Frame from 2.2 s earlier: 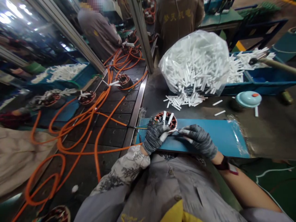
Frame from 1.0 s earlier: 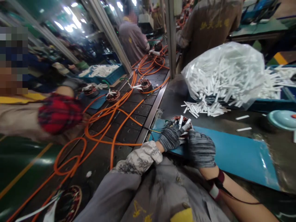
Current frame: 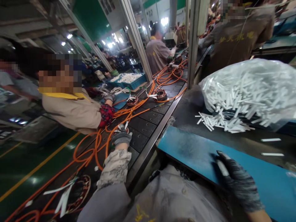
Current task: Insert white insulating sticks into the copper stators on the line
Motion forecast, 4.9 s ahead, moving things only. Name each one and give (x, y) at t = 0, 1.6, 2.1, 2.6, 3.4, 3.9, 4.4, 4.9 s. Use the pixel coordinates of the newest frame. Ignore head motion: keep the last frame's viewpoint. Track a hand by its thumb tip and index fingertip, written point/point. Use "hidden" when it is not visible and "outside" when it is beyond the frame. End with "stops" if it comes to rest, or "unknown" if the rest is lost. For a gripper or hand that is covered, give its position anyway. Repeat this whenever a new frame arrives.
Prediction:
copper stator with orange cable: (122, 131) (116, 142) stops
copper stator with orange cable: (77, 192) (182, 127) (181, 133) (182, 134) (196, 142) (195, 141) stops
left hand: (130, 133)/(120, 127) (178, 139)/(179, 130) unknown
right hand: (218, 163)/(218, 153) (217, 162)/(214, 156) (174, 145)/(175, 130) (180, 141)/(174, 138) (206, 148)/(202, 135) (196, 139)/(192, 135) (190, 140)/(190, 140) (213, 149)/(214, 141)

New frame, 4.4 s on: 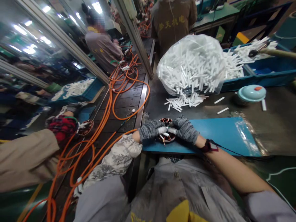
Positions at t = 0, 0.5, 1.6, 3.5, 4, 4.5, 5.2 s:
handful of white insulating sticks: hidden hidden hidden hidden (242, 61) (216, 103) (204, 113)
right hand: (167, 129)/(167, 128) (187, 128)/(185, 120) (170, 131)/(168, 131) unknown

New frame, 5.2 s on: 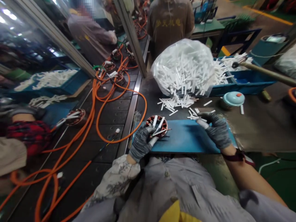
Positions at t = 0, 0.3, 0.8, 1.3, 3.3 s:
white insulating stick: hidden (177, 129) (166, 131) (164, 133) hidden
left hand: (155, 136)/(156, 131) (154, 137)/(157, 133) (155, 137)/(159, 131) (158, 138)/(161, 130) (110, 140)/(104, 138)
right hand: (197, 120)/(196, 117) (180, 128)/(178, 126) (169, 133)/(165, 132) (166, 129)/(166, 129) unknown

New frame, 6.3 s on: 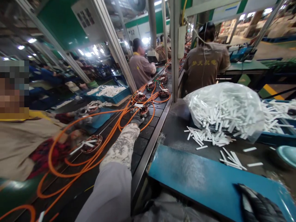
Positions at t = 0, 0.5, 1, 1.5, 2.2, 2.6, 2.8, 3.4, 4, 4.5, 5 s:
copper stator with orange cable: (142, 112) (146, 118) (154, 126) (187, 171) (185, 176) (184, 169) (187, 167) (186, 167) (187, 166) stops

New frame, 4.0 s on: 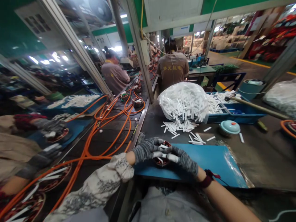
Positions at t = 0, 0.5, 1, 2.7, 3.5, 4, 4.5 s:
copper stator with orange cable: (162, 154) (162, 155) (162, 153) (161, 147) (161, 143) stops
white insulating stick: hidden hidden hidden hidden (193, 142) (183, 151) (169, 150)
left hand: (163, 155)/(166, 153) (162, 150)/(167, 141) (163, 148)/(170, 144) (161, 163)/(164, 149) (165, 154)/(163, 142) stops
right hand: (168, 157)/(163, 154) (165, 153)/(162, 153) (167, 152)/(162, 151) (167, 152)/(164, 156) (193, 141)/(194, 139) (180, 152)/(179, 149) (171, 152)/(170, 151)

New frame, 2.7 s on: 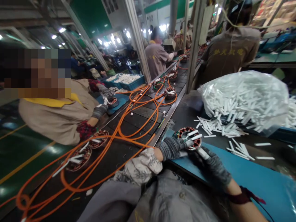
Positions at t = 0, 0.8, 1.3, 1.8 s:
white insulating stick: hidden (231, 149) (217, 153) (198, 146)
left hand: (186, 154)/(192, 142) (191, 147)/(191, 135) stops
right hand: (197, 147)/(190, 149) (231, 148)/(233, 147) (213, 152)/(212, 149) (200, 148)/(198, 146)

